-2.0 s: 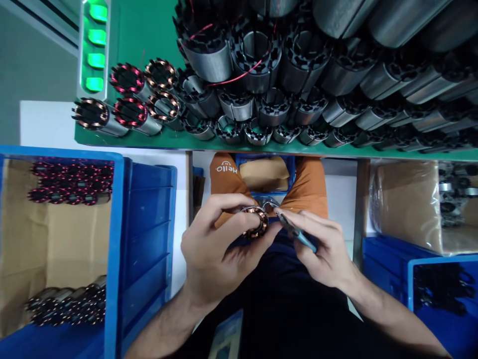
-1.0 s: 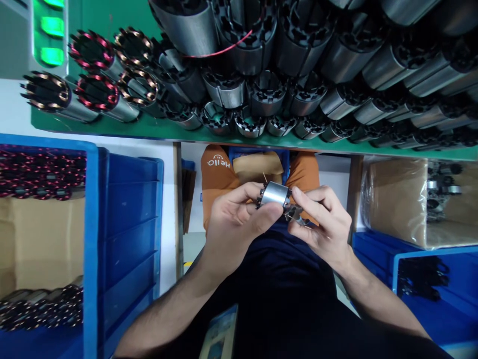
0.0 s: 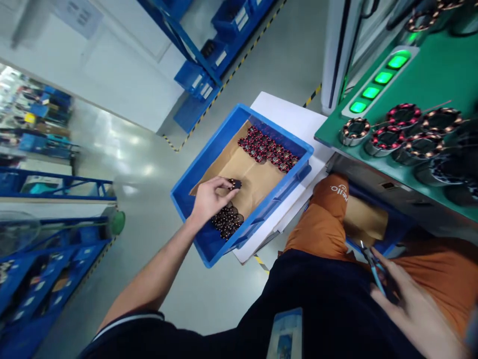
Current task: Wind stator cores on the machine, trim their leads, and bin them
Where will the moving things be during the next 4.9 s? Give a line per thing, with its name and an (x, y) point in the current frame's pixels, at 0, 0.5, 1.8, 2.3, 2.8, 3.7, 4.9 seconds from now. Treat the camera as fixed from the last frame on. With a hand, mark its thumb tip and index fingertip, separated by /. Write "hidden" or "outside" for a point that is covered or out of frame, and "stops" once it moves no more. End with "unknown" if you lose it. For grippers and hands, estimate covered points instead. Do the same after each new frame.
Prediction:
blue-handled wire cutters: (374, 269) hidden (381, 286) outside outside outside (387, 267)
copper-wound stator: (234, 184) (221, 195) hidden hidden hidden hidden hidden
copper-wound stator: (355, 132) (355, 132) (351, 131) (462, 281) (451, 299) (468, 281) (213, 184)
left hand: (236, 191)/(230, 191) (225, 195)/(221, 195) (366, 140)/(353, 136) outside outside/(471, 312) outside/(475, 290) (220, 188)/(217, 181)

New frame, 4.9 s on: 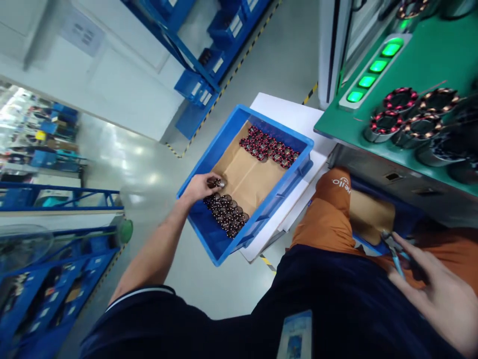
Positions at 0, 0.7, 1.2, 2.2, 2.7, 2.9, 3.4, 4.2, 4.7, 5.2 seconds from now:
blue-handled wire cutters: (395, 254) (388, 258) (418, 283) (477, 310) (476, 292) (473, 290) outside (409, 247) (399, 255) (396, 258)
red-wound stator: (382, 126) (382, 126) (383, 123) (449, 262) (462, 246) outside outside (283, 178) (263, 166) hidden
left hand: (223, 187)/(220, 181) (245, 177)/(249, 162) (389, 138)/(380, 132) outside/(465, 273) outside/(455, 252) outside outside (295, 189)/(285, 184) (271, 167)/(267, 165) (388, 110)/(376, 102)
right hand: (390, 264)/(395, 236) (384, 260)/(375, 256) (406, 278)/(391, 261) (454, 313)/(447, 272) (453, 294)/(452, 255) (456, 290)/outside (452, 284)/outside (400, 255)/(402, 227) (392, 266)/(393, 241) (389, 263)/(384, 238)

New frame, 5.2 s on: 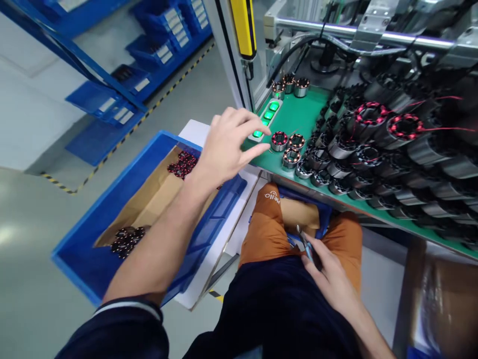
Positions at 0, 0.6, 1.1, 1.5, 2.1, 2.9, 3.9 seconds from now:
blue-handled wire cutters: (307, 247) (337, 262) (348, 263) (347, 267) (346, 253) (344, 251) (315, 241)
red-wound stator: (279, 141) (313, 210) (323, 238) (320, 242) (317, 229) (336, 226) (202, 197)
left hand: (268, 146)/(264, 139) (319, 219)/(318, 215) (336, 248)/(331, 242) (333, 249)/(327, 245) (329, 241)/(321, 236) (347, 231)/(338, 231) (208, 198)/(207, 196)
right hand: (303, 254)/(300, 234) (330, 267)/(326, 236) (338, 271)/(337, 235) (339, 276)/(334, 238) (332, 256)/(332, 230) (334, 252)/(351, 227) (312, 254)/(316, 224)

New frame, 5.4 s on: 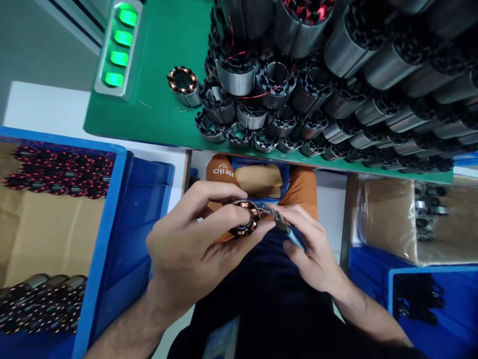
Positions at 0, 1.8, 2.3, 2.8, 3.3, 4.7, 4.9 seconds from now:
blue-handled wire cutters: (288, 229) (274, 202) (267, 211) (260, 219) (262, 223) (290, 223) (289, 207)
copper-wound stator: (243, 217) (163, 201) outside outside hidden hidden hidden
copper-wound stator: (184, 85) (184, 85) (184, 85) (184, 85) (184, 85) (248, 212) (239, 189)
left hand: (266, 222)/(252, 223) (156, 208)/(162, 205) outside outside (150, 103)/(159, 82) (264, 209)/(250, 215) (250, 198)/(242, 200)
right hand: (286, 242)/(268, 208) (274, 214)/(277, 179) unknown

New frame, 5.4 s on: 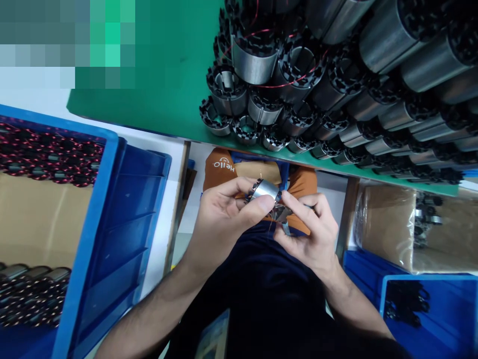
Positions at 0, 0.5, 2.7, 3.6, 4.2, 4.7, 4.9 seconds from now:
blue-handled wire cutters: (282, 215) (285, 217) hidden (280, 225) (311, 244) (296, 236) (293, 234)
copper-wound stator: (264, 194) (266, 196) outside hidden hidden hidden hidden
large red-wound stator: hidden hidden hidden outside (245, 210) (249, 223) (250, 224)
left hand: (276, 193)/(271, 196) (275, 198)/(271, 201) outside outside (275, 213)/(266, 227) (276, 225)/(262, 226) (278, 226)/(262, 229)

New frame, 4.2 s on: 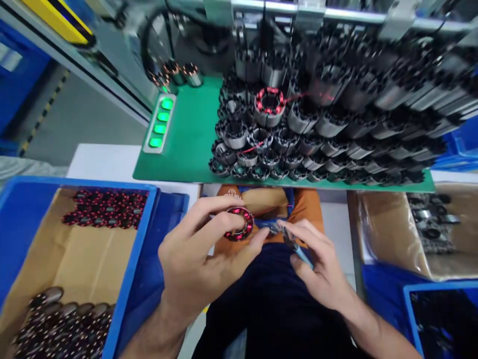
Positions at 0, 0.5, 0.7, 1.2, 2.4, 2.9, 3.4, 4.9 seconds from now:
blue-handled wire cutters: (296, 247) (284, 243) (283, 241) (281, 236) (289, 220) (273, 223) (269, 232) (287, 249)
large red-wound stator: (238, 223) (244, 234) (245, 234) (248, 212) (51, 263) (131, 235) hidden hidden
large red-wound stator: (270, 106) (270, 106) (270, 106) (270, 106) (270, 106) (270, 106) (270, 106) (241, 240)
left hand: (257, 223)/(248, 230) (264, 234)/(251, 234) (265, 234)/(251, 235) (254, 213)/(252, 216) (83, 264)/(72, 266) (136, 242)/(142, 237) (93, 214)/(91, 210) (261, 236)/(246, 245)
right hand: (293, 251)/(276, 222) (284, 252)/(263, 221) (285, 253)/(262, 222) (282, 239)/(271, 212) (287, 233)/(288, 210) (274, 235)/(270, 214) (272, 242)/(262, 220) (286, 256)/(262, 223)

